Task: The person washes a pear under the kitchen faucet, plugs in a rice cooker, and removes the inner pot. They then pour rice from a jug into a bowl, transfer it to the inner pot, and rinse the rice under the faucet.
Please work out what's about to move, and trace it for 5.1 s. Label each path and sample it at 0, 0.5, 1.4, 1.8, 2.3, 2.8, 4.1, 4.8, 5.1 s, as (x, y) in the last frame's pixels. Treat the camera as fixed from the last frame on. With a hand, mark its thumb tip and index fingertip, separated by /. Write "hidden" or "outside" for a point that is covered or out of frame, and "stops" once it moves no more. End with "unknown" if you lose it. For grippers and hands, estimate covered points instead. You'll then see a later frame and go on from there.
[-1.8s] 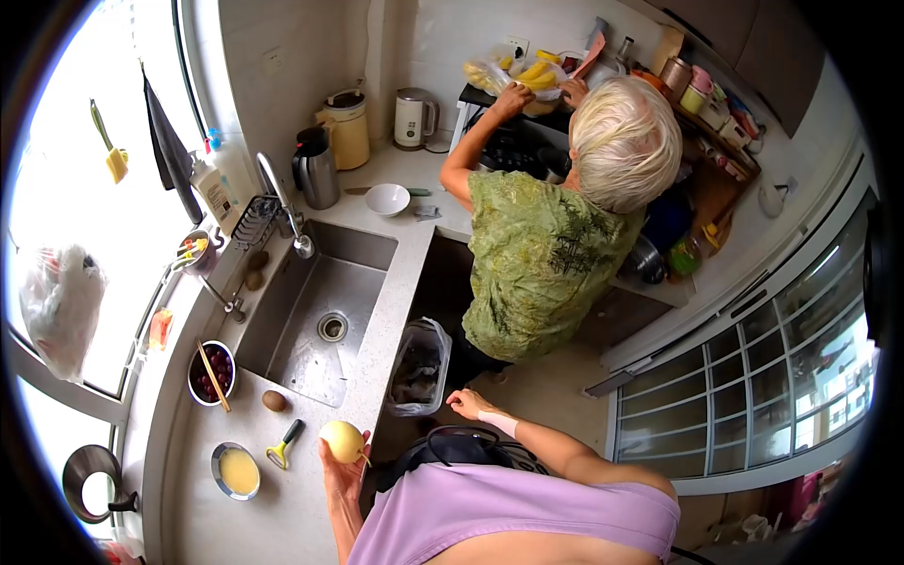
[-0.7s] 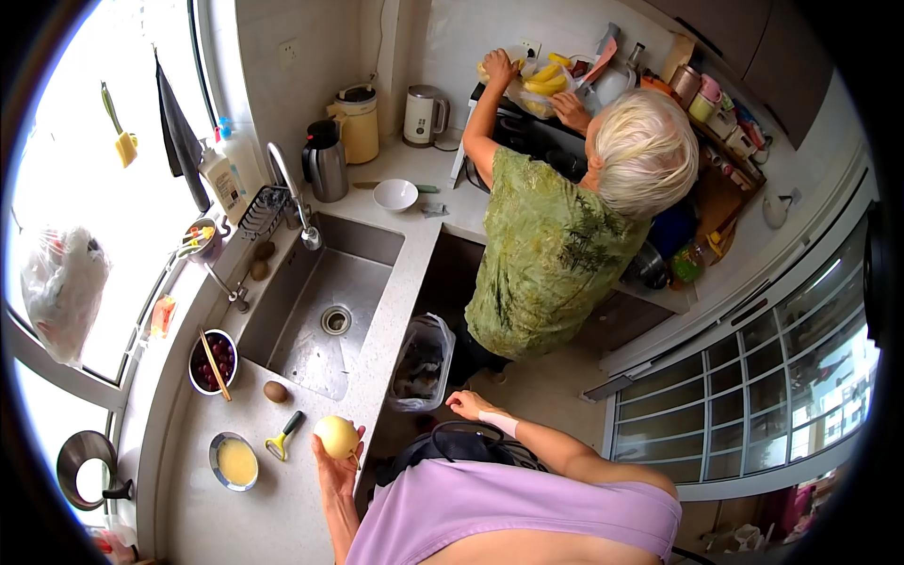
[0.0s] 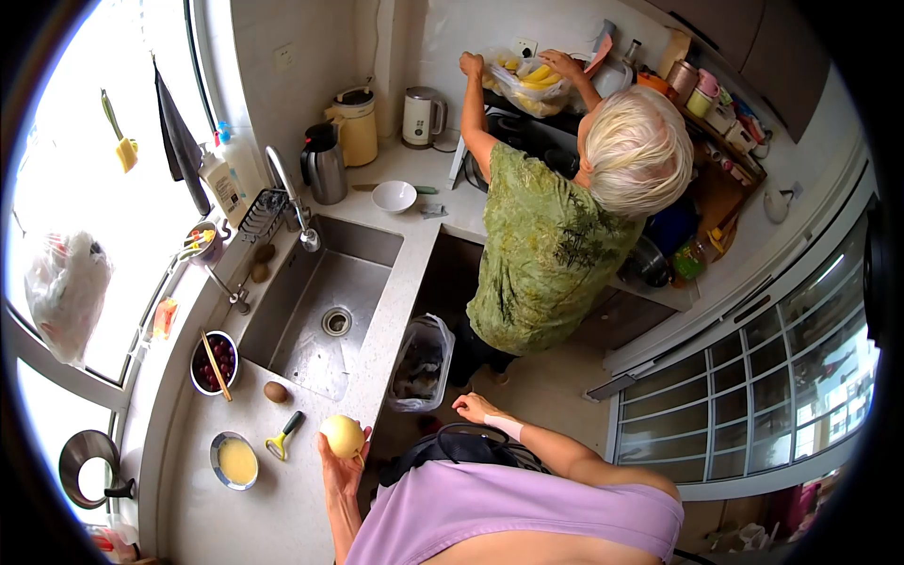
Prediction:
yellow pear: (342, 436) (350, 435) (301, 420) (306, 346) (318, 289) (311, 266) (312, 261) hidden hidden
left hand: (314, 434)/(343, 422) (325, 433)/(351, 420) (274, 417)/(299, 408) (286, 342)/(308, 337) (305, 282)/(318, 283) (306, 255)/(307, 259) (303, 257)/(311, 259) (306, 276)/(318, 274) (312, 263)/(313, 266)
right hand: (456, 410)/(453, 405) (461, 414)/(459, 409) (415, 356)/(409, 353) (367, 271)/(363, 269) (305, 208)/(310, 211) (304, 206)/(304, 215) (308, 261)/(308, 258) (310, 274)/(315, 266) (314, 243)/(312, 251)

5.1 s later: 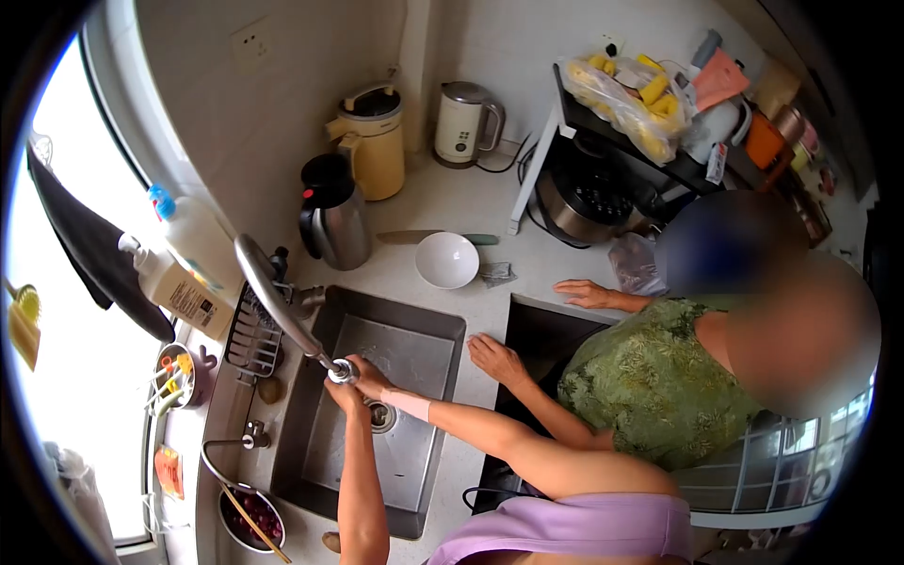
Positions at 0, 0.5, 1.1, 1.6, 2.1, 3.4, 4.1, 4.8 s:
left hand: (341, 363)/(342, 364) (345, 362)/(348, 353) (340, 365)/(344, 358) (333, 358)/(341, 354) (353, 362)/(346, 362) (347, 365)/(345, 364) (348, 368)/(338, 360) (318, 372)/(338, 364)
right hand: (344, 350)/(340, 354) (346, 358)/(343, 351) (339, 367)/(338, 358) (344, 361)/(344, 357) (349, 368)/(354, 363) (351, 353)/(348, 351) (356, 371)/(357, 358) (336, 382)/(337, 359)

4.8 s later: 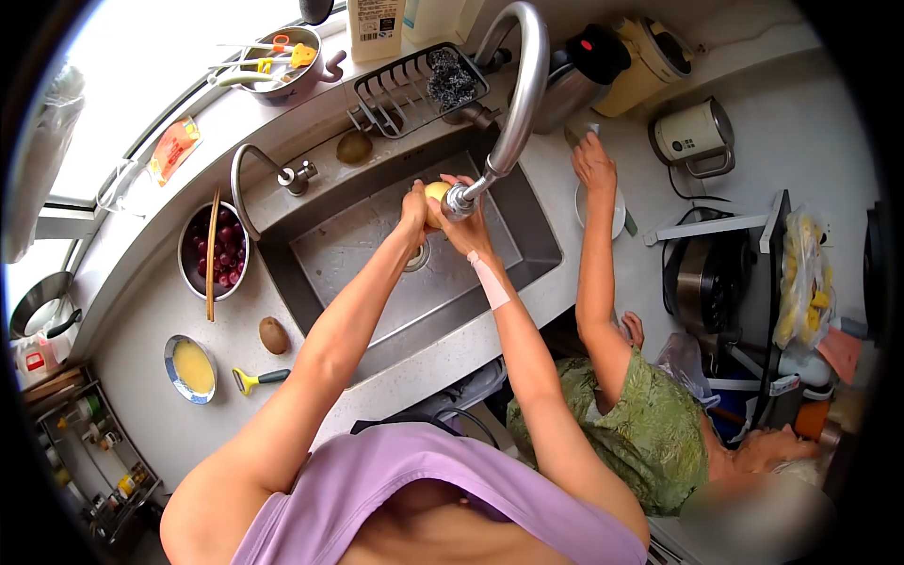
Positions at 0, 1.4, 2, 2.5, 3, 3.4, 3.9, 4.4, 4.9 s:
yellow pear: (438, 199) (420, 259) (411, 277) (366, 288) (465, 321) (452, 302) (446, 338) (452, 359) (326, 424)
left hand: (415, 175)/(439, 185) (414, 235)/(427, 244) (433, 282)/(424, 261) (384, 296)/(365, 270) (423, 342)/(422, 272) (390, 330)/(393, 300) (401, 358)/(402, 322) (385, 416)/(385, 374) (217, 435)/(221, 424)
right hand: (434, 201)/(452, 183) (438, 235)/(425, 233) (426, 249)/(402, 253) (415, 276)/(429, 255) (477, 320)/(442, 295) (436, 328)/(447, 288) (434, 359)/(448, 323) (442, 367)/(453, 327) (316, 426)/(321, 402)

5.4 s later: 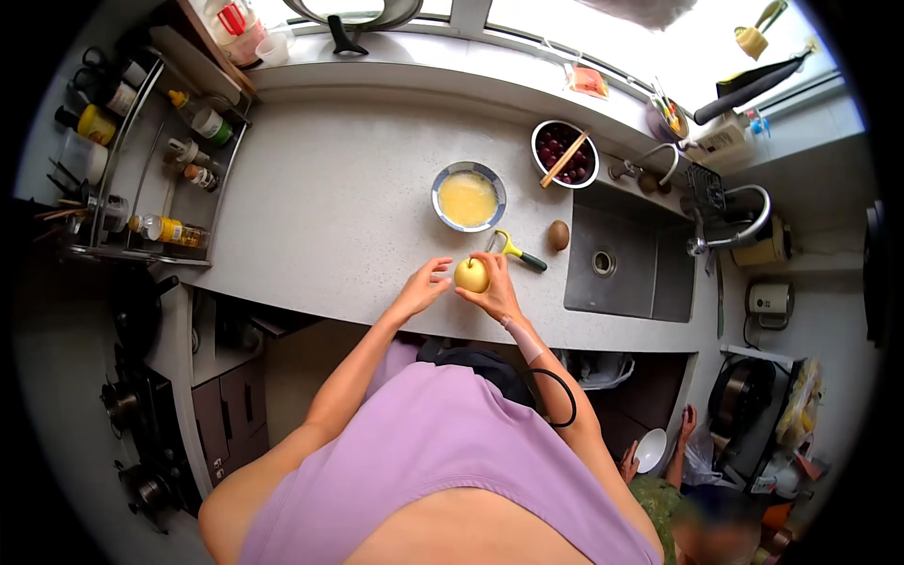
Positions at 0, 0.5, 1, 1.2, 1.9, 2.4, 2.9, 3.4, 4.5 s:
yellow pear: (472, 275) (453, 273) stops
left hand: (449, 279)/(449, 261) (447, 292)/(441, 268) (464, 300)/(456, 256) (466, 297)/(458, 253) (463, 291)/(461, 254) stops
right hand: (460, 291)/(475, 257) (447, 294)/(453, 249) (464, 299)/(469, 255) (473, 298)/(482, 258) (538, 319)/(558, 302) stops

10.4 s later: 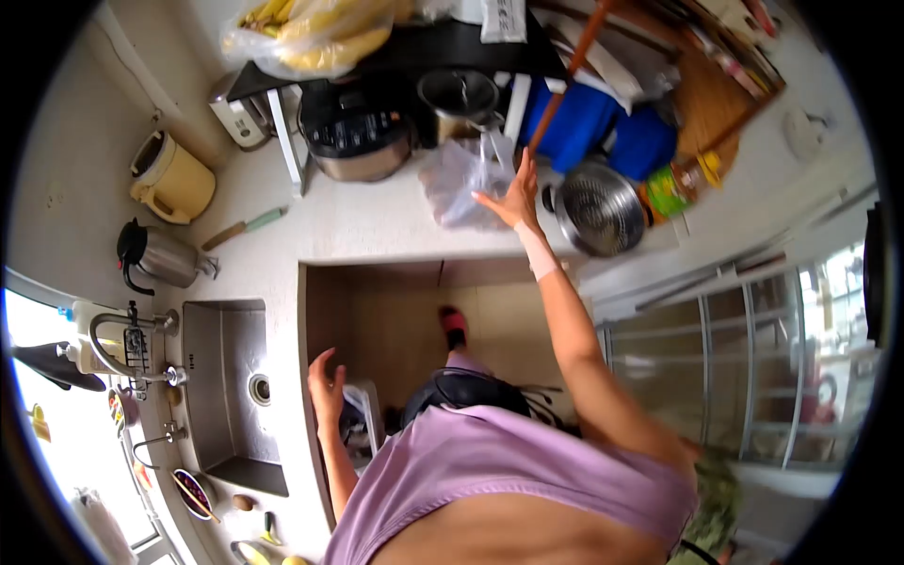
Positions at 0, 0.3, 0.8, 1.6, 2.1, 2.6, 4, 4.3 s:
green-handled knife: (244, 226) (244, 226) (244, 226) (244, 226) (244, 226) (244, 226) (299, 535) (289, 527)
small gray crumpled packet: (208, 266) (208, 266) (208, 266) (208, 266) (189, 265) (121, 354) hidden hidden
left hand: (343, 369)/(331, 352) (385, 263)/(376, 245) (227, 278)/(212, 267) (179, 253)/(151, 282) (174, 273)/(157, 290) (217, 319)/(214, 318) (364, 511)/(357, 509) (322, 512)/(318, 508)
right hand: (476, 193)/(529, 150) (438, 133)/(442, 104) (386, 163)/(380, 165) (223, 263)/(215, 262) (197, 270)/(190, 266) (162, 314)/(151, 305) (301, 507)/(296, 511) (296, 505)/(289, 506)

